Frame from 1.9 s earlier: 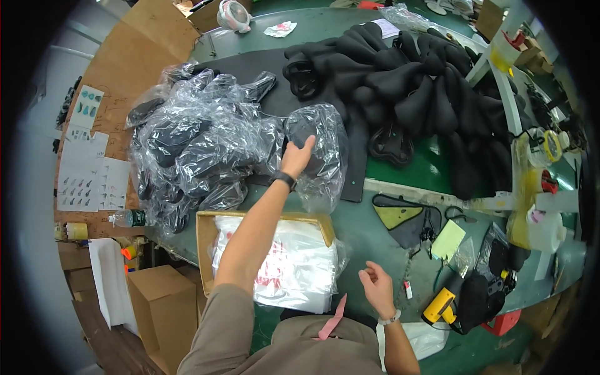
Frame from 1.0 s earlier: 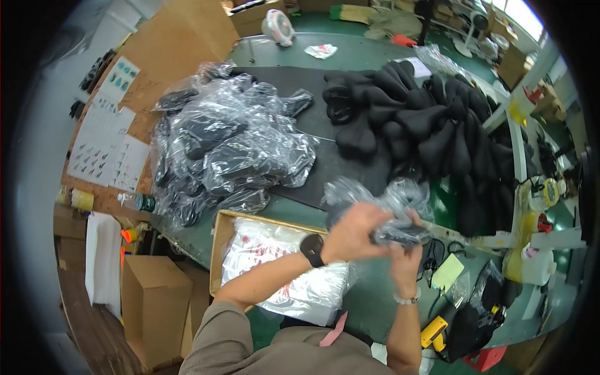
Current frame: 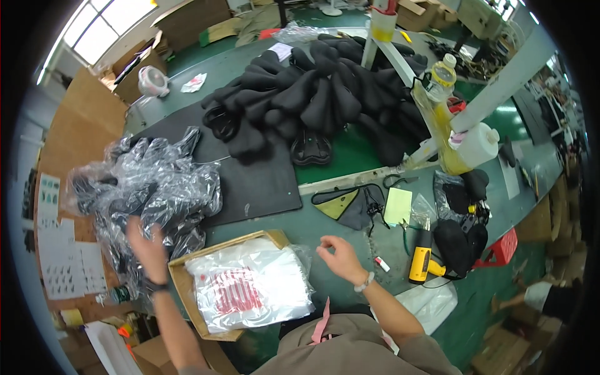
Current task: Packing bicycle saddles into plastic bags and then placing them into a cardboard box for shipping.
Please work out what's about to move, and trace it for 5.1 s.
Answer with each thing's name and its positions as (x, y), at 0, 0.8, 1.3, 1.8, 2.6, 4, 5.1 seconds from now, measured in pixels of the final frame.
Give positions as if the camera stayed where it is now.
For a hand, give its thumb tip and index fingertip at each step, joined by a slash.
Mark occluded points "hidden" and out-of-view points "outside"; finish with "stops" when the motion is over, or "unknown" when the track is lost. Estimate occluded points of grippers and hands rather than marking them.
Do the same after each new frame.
black bicycle saddle: (310, 146) (335, 227) (339, 258) (329, 263) (335, 270) (268, 239) hidden
black bicycle saddle: (384, 142) (384, 142) (384, 142) (384, 142) (384, 142) (384, 142) (336, 160)
clear plastic bag: hidden hidden hidden (252, 286) (251, 284) (271, 242) hidden
left hand: (159, 231)/(144, 220) (314, 255)/(305, 223) (344, 276)/(341, 274) (341, 294)/(334, 283) (278, 282)/(280, 282) (286, 288)/(286, 282) (311, 249)/(302, 237)
right hand: (320, 248)/(323, 239) (345, 216)/(341, 215) (364, 261)/(358, 265) (330, 267)/(346, 267) (340, 290)/(342, 282) (282, 283)/(285, 264) (337, 181)/(331, 171)

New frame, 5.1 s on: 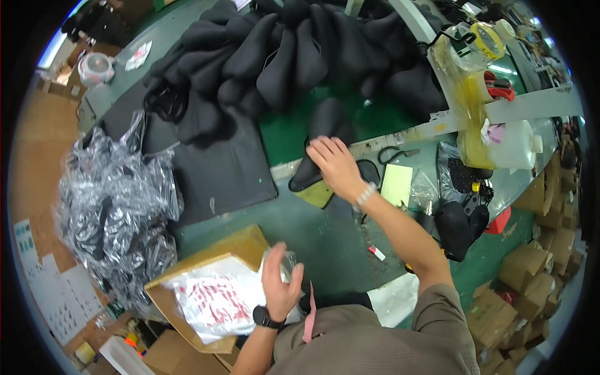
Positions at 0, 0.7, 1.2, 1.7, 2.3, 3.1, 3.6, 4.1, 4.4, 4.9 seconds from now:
black bicycle saddle: (323, 139) (317, 244) (319, 248) (324, 252) (273, 285) (232, 260) (220, 254) hidden hidden hidden
black bicycle saddle: (415, 91) (415, 91) (415, 91) (415, 91) (415, 91) (415, 91) (415, 91) (415, 91) (416, 93) (332, 289)
clear plastic bag: (223, 298) (223, 298) (223, 298) (234, 287) (232, 288) (229, 269) (235, 241) hidden hidden hidden
left hand: (296, 263)/(284, 249) (335, 266)/(318, 247) (344, 280)/(332, 264) (272, 280)/(270, 282) (255, 278)/(261, 277) (266, 330)/(273, 327) (247, 291)/(255, 275) (202, 241)/(201, 235) (214, 236)/(215, 233) (265, 268)/(244, 241)
right hand: (324, 163)/(316, 150) (333, 268)/(332, 261) (333, 269)/(333, 267) (336, 270)/(337, 267) (308, 311)/(312, 280) (322, 296)/(299, 298) (271, 311)/(265, 280) (379, 128)/(366, 130) (405, 90)/(399, 96) (364, 280)/(355, 245)

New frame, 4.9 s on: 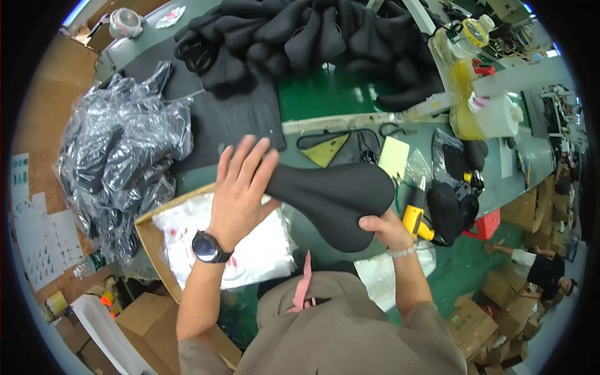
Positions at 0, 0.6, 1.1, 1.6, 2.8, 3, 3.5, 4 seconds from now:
black bicycle saddle: (337, 199) (318, 217) (316, 217) (266, 241) (97, 133) hidden hidden hidden
black bicycle saddle: (331, 37) (331, 37) (331, 37) (331, 37) (331, 37) (331, 37) (311, 56) (314, 175)
clear plastic bag: (230, 244) (230, 244) (228, 236) (229, 234) (98, 138) hidden hidden hidden
left hand: (269, 194)/(260, 151) (328, 263)/(317, 248) (262, 237)/(261, 238) (254, 234)/(256, 236) (96, 195)/(100, 170) (190, 173)/(188, 169) (209, 175)/(209, 175) (210, 183)/(204, 182)
right hand: (362, 214)/(354, 187) (346, 216)/(351, 215) (333, 232)/(332, 234) (306, 270)/(309, 240) (279, 189)/(277, 174) (298, 114)/(314, 104) (297, 83)/(317, 73) (337, 201)/(336, 187)

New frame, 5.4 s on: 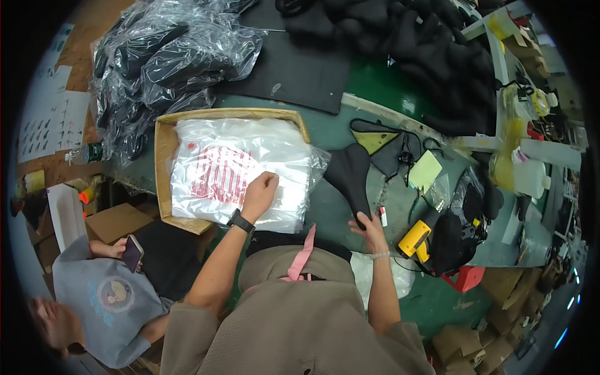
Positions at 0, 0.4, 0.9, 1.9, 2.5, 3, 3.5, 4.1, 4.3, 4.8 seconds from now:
black bicycle saddle: (350, 175) (364, 183) (261, 178) (131, 165) hidden hidden hidden hidden hidden hidden
black bicycle saddle: hidden hidden hidden hidden hidden hidden (380, 139) (358, 200) (351, 194) (354, 191)
clear plastic bag: (242, 174) (245, 173) (214, 175) (142, 160) hidden hidden hidden hidden hidden hidden
left hand: (275, 180)/(276, 179) (275, 180)/(279, 179) (295, 202)/(298, 192) (145, 164)/(151, 165) (177, 180)/(164, 175) (261, 204)/(250, 196) (314, 178)/(300, 141) (338, 232)/(327, 212) (342, 233)/(327, 212) (355, 202)/(344, 177)
right hand: (361, 214)/(357, 214) (355, 224)/(367, 208) (298, 225)/(303, 196) (279, 220)/(281, 200) (379, 126)/(377, 128) (409, 45)/(424, 65) (412, 141)/(411, 125) (352, 168)/(373, 161) (363, 158)/(371, 158) (347, 217)/(347, 213)

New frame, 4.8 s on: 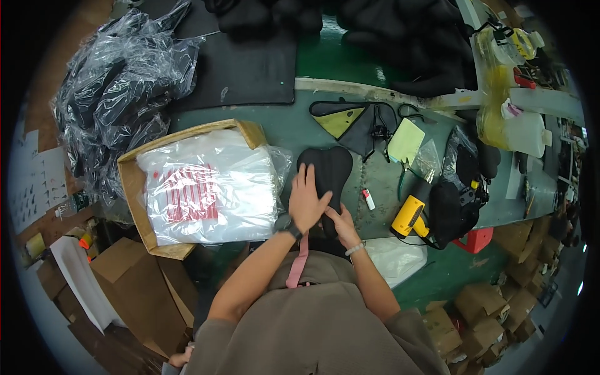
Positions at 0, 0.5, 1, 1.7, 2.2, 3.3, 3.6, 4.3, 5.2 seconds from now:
black bicycle saddle: (326, 178) (331, 178) (326, 183) (328, 172) (249, 187) (67, 100) hidden hidden hidden
black bicycle saddle: hidden hidden hidden hidden hidden (365, 36) (353, 48) (312, 154) (312, 168)
clear plastic bag: (210, 192) (210, 192) (210, 192) (208, 189) (198, 191) (69, 104) hidden hidden hidden
left hand: (329, 191)/(311, 166) (338, 158)/(318, 136) (318, 156)/(311, 157) (247, 188)/(248, 188) (197, 187)/(205, 186) (64, 125)/(80, 108) (231, 144)/(231, 137) (322, 187)/(324, 195) (319, 207)/(315, 203)
right hand: (326, 207)/(327, 202) (324, 204)/(328, 197) (324, 209)/(328, 198) (325, 235)/(351, 200) (277, 227)/(275, 190) (273, 109)/(274, 102) (331, 32)/(322, 41) (344, 203)/(355, 194) (317, 183)/(320, 185)

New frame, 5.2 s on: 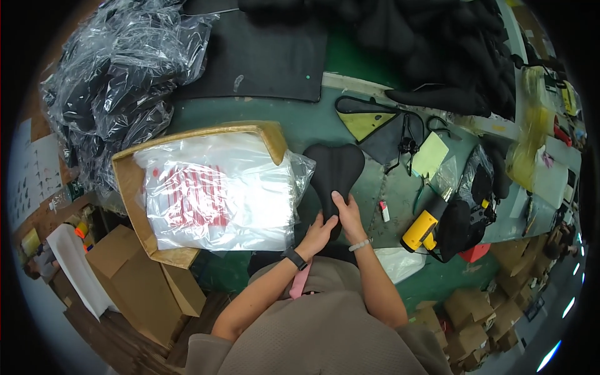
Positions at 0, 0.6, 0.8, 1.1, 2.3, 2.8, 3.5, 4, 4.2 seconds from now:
black bicycle saddle: (334, 176) (336, 182) (361, 186) (263, 205) (266, 159) (42, 107) hidden hidden hidden
black bicycle saddle: hidden hidden hidden hidden (394, 21) (394, 21) (394, 21) (378, 54) (369, 109)
clear plastic bag: (217, 195) (218, 192) (219, 193) (219, 186) (282, 158) (65, 103) hidden hidden hidden
left hand: (336, 217)/(330, 210) (265, 198)/(261, 199) (255, 199)/(258, 199) (242, 193)/(248, 198) (308, 321)/(314, 314) (58, 142)/(70, 124) (204, 137)/(198, 122) (209, 131)/(201, 118) (246, 148)/(223, 113)
right hand: (336, 191)/(337, 190) (338, 212)/(339, 199) (348, 237)/(363, 211) (298, 245)/(301, 208) (327, 230)/(295, 213) (256, 208)/(262, 176) (391, 60)/(420, 63) (378, 78)/(406, 77) (377, 145)/(394, 133)

